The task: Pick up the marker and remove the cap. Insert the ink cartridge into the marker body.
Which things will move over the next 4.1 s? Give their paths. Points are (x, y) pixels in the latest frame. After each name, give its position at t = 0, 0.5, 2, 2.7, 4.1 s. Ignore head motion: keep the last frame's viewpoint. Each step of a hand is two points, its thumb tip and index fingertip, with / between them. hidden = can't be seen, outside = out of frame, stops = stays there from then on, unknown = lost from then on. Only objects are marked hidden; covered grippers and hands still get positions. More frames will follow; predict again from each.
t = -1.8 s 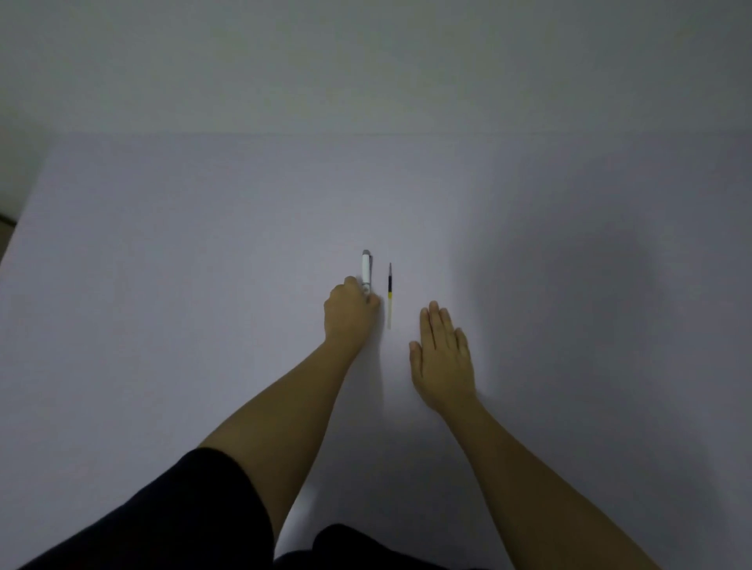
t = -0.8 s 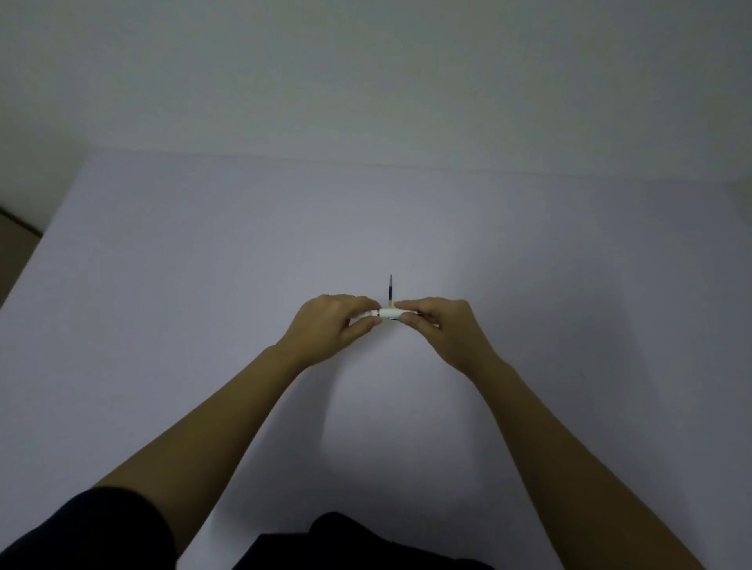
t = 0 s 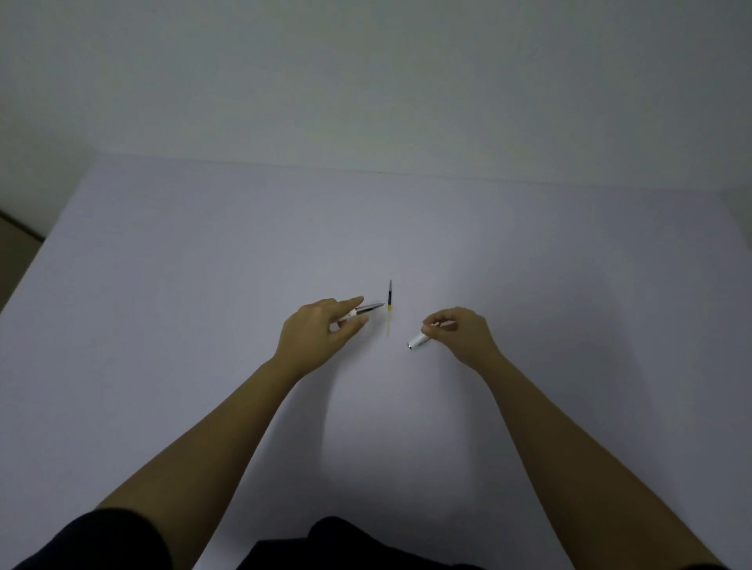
white pen barrel: (342, 319) (347, 312) (372, 296) (375, 294) (380, 288)
silver pen tip section: (369, 308) (371, 296) (405, 292) (410, 291) (414, 285)
left hand: (361, 313)/(361, 294) (360, 302)/(360, 289) (374, 294)/(379, 302) (379, 291)/(385, 300) (382, 285)/(383, 298)
right hand: (424, 326)/(426, 323) (419, 325)/(421, 319) (395, 297)/(395, 294) (402, 292)/(402, 292) (412, 272)/(410, 274)

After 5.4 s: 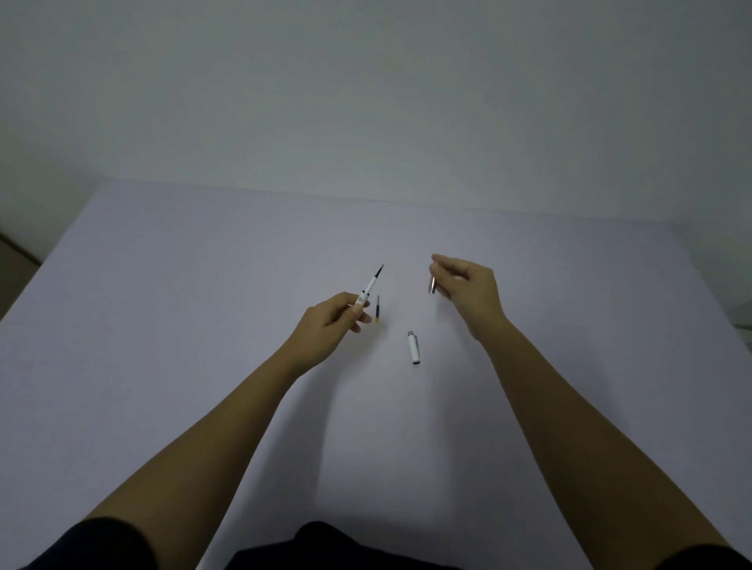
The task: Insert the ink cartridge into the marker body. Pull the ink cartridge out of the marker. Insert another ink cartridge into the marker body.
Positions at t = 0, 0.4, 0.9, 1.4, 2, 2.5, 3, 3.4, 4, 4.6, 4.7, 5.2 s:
white pen barrel: (357, 306) (355, 297) (361, 295) (372, 310) (343, 297) (344, 291) (324, 286) (331, 292) (361, 293) (365, 289) (367, 287) (361, 272)
silver pen tip section: (432, 283) (427, 346) (423, 341) stops
white ink cartridge with black tip: (372, 281) (374, 266) (381, 266) (390, 280) (388, 305) (386, 308) (389, 316) stops
clear ink cartridge with black and yellow bands: (377, 319) (377, 319) (377, 319) (377, 319) (377, 319) (377, 319) (374, 316) (371, 279) (395, 259) (401, 261) (395, 264) (379, 254)
left hand: (358, 304)/(371, 307) (355, 295)/(365, 299) (361, 293)/(370, 298) (374, 312)/(379, 317) (345, 298)/(347, 304) (346, 293)/(348, 297) (327, 288)/(330, 293) (331, 293)/(335, 299) (361, 294)/(367, 296) (366, 290)/(374, 293) (368, 287)/(374, 291) (362, 272)/(370, 274)
right hand: (431, 267)/(432, 257) (421, 334)/(425, 333) (425, 324)/(430, 327) (391, 281)/(389, 279) (389, 297)/(395, 302) (384, 300)/(391, 304) (378, 305)/(380, 306) (376, 268)/(376, 268) (406, 250)/(406, 247) (412, 251)/(412, 247) (405, 254)/(406, 251) (414, 287)/(409, 289)

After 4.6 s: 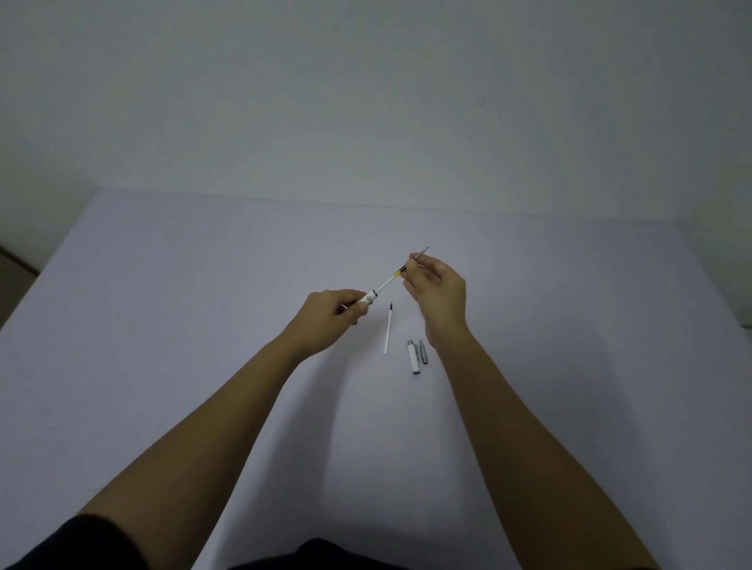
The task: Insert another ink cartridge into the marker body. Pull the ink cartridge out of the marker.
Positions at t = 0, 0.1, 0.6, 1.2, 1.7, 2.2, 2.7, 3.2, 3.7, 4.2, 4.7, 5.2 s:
white pen barrel: (362, 301) (364, 298) (358, 284) (347, 281) (357, 308) (358, 308) (360, 303) (356, 304) (358, 302) (361, 299) (366, 298) (369, 299)
silver pen tip section: (423, 351) (423, 351) (423, 351) (427, 354) (412, 283) (404, 282) (387, 295) (387, 298) (390, 296) (397, 291) (400, 294) (400, 297)
clear ink cartridge with black and yellow bands: (398, 273) (392, 276) (375, 265) (365, 263) (379, 295) (379, 297) hidden hidden hidden hidden hidden hidden
left hand: (363, 302)/(371, 305) (365, 298)/(371, 303) (358, 284)/(367, 285) (347, 280)/(355, 280) (358, 309)/(362, 316) (358, 308)/(362, 318) (360, 303)/(363, 315) (352, 306)/(361, 311) (352, 303)/(363, 311) (357, 299)/(368, 308) (361, 296)/(373, 306) (362, 300)/(375, 308)
right hand: (409, 261)/(410, 257) (403, 265)/(403, 261) (413, 297)/(408, 299) (428, 345)/(430, 343) (420, 279)/(421, 278) (414, 277)/(414, 274) (390, 293)/(389, 289) (392, 296)/(385, 293) (392, 292)/(389, 289) (391, 300)/(393, 274) (405, 291)/(398, 287) (408, 283)/(401, 296)

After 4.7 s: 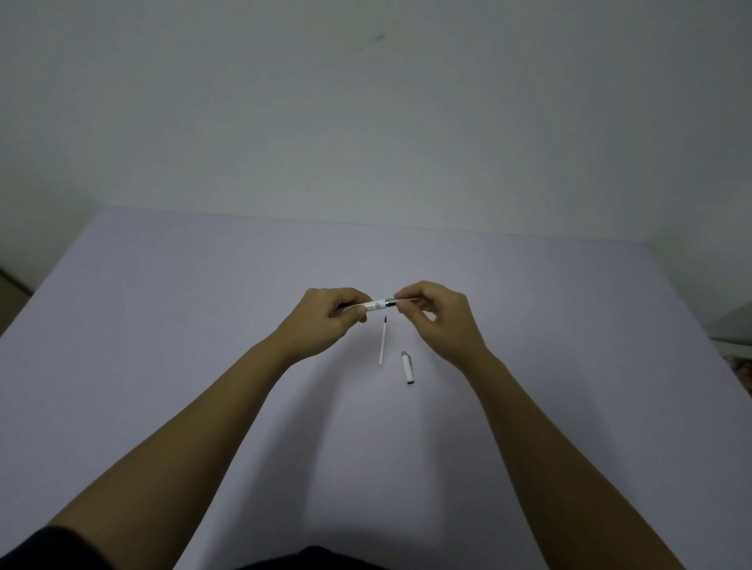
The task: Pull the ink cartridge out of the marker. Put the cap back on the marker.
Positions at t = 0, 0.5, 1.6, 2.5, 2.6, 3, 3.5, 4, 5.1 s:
white pen barrel: (365, 307) (368, 308) (371, 308) (358, 301) (355, 296) (348, 290) (346, 323) (346, 318) (362, 338)
white pen cap with clip: (407, 368) (407, 368) (407, 368) (407, 368) (407, 368) (403, 359) (414, 304) (402, 302) (380, 318)
silver pen tip section: (398, 302) (398, 304) (401, 303) (391, 295) (388, 289) (379, 283) (374, 317) (373, 310) hidden
left hand: (361, 305)/(372, 314) (362, 308)/(374, 316) (365, 306)/(375, 316) (351, 301)/(365, 307) (348, 296)/(361, 303) (342, 292)/(354, 297) (342, 323)/(352, 329) (339, 316)/(350, 324) (360, 341)/(350, 354)
right hand: (402, 300)/(395, 297) (404, 293)/(397, 305) (407, 295)/(406, 307) (425, 295)/(412, 304) (422, 318)/(420, 333) (402, 353)/(409, 366) (417, 295)/(421, 296) (406, 294)/(411, 296) (386, 307)/(385, 309)

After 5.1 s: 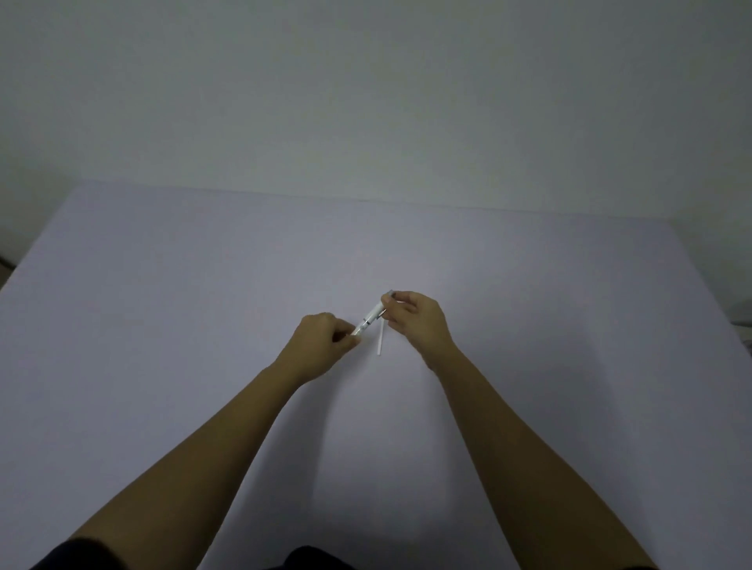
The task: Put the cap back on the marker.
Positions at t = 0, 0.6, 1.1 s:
white pen cap with clip: (377, 309) (361, 305) (360, 305)
right hand: (384, 297)/(383, 299) (402, 342)/(412, 320) (401, 345)/(413, 321)

